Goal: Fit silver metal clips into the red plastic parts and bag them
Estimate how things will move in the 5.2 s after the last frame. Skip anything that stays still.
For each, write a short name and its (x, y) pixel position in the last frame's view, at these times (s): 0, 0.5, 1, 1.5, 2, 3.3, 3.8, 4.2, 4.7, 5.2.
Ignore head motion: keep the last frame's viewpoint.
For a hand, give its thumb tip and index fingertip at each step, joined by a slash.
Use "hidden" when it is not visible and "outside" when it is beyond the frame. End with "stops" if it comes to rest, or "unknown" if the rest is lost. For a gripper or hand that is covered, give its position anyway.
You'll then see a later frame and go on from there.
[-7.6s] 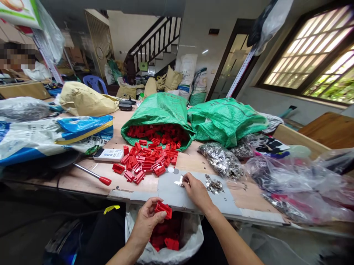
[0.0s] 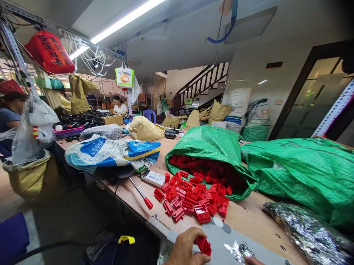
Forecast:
red plastic part: (204, 246) (211, 262) (209, 253) (207, 246) (213, 260) outside outside outside outside outside
silver metal clip: hidden hidden (237, 255) (216, 259) outside hidden hidden hidden hidden hidden
left hand: (209, 263)/(208, 240) outside/(215, 250) (212, 253)/(210, 231) (208, 245)/(208, 226) (214, 259)/(215, 240) outside/(208, 261) outside/(204, 261) outside/(203, 260) outside/(203, 262) outside/(203, 258)

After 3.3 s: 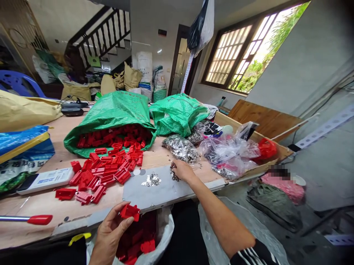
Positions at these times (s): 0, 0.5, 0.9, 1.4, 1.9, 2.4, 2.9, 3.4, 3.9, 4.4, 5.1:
small yellow-handled screwdriver: hidden hidden hidden hidden hidden (160, 192) (157, 197) (153, 202) (149, 207) stops
silver metal clip: hidden hidden hidden hidden (167, 169) (148, 195) (135, 204) (136, 208) (137, 210) hidden hidden
right hand: (175, 169)/(172, 166) (176, 175)/(171, 173) (172, 180)/(168, 178) (171, 179)/(168, 177) (169, 174)/(165, 171) (149, 196)/(150, 194) (139, 207)/(135, 209) (139, 211)/(135, 214) (140, 211)/(140, 211) (138, 209)/(141, 213) (140, 210)/(142, 214)

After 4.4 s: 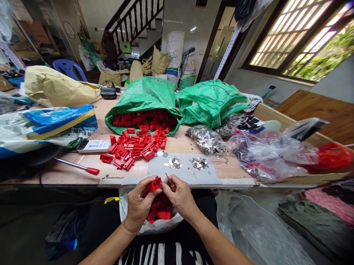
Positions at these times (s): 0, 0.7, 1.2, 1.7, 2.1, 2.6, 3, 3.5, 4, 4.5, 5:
red plastic part: (155, 185) (155, 188) (156, 188) (154, 181) (153, 180) (154, 180) (153, 179) (151, 179) (152, 179) (152, 184) (151, 183)
small yellow-handled screwdriver: (171, 184) (172, 184) (173, 184) (171, 180) hidden hidden hidden hidden (169, 178) (171, 178) (173, 177)
left hand: (158, 189)/(155, 178) (159, 192)/(157, 181) (160, 193)/(157, 182) (157, 185)/(154, 176) (156, 185)/(154, 173) (156, 185)/(156, 171) (155, 184)/(155, 169) (154, 183)/(151, 170) (155, 184)/(150, 174) (156, 188)/(152, 176) (154, 187)/(150, 176)
right hand: (163, 184)/(165, 188) (164, 186)/(166, 189) (161, 187)/(166, 189) (162, 181)/(165, 185) (162, 189)/(157, 182) (161, 191)/(156, 191) (161, 190)/(157, 191) (161, 185)/(157, 184) (165, 180)/(161, 180) (162, 182)/(156, 182) (165, 178)/(165, 179)

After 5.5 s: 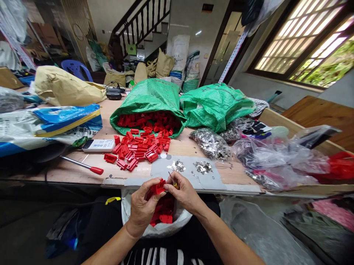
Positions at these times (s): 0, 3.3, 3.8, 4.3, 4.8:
red plastic part: (158, 187) (158, 176) stops
left hand: (162, 193)/(159, 181) (163, 184)/(165, 171) unknown

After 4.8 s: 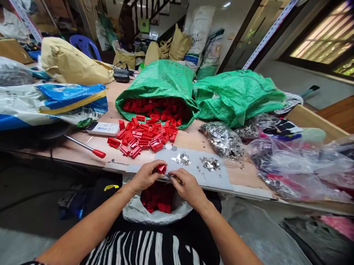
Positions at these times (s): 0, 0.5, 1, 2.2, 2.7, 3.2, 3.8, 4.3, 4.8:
red plastic part: (161, 169) (162, 170) (163, 170) (163, 171) (160, 173) (162, 181) (161, 177) (162, 180) (158, 190)
small yellow-handled screwdriver: (175, 177) (172, 177) (168, 175) hidden (181, 189) hidden hidden hidden (165, 182)
left hand: (163, 174)/(167, 166) (163, 174)/(168, 166) (162, 174)/(168, 167) (166, 176)/(170, 168) (164, 175)/(163, 169) (159, 173)/(163, 174) (157, 170)/(163, 171) (158, 172)/(161, 173) (158, 184)/(156, 189)
right hand: (174, 178)/(168, 175) (173, 178)/(167, 176) (173, 179)/(166, 177) (172, 177)/(167, 176) (180, 183)/(175, 172) (171, 180)/(163, 175) (168, 181)/(162, 172) (165, 181)/(163, 178) (162, 193)/(160, 180)

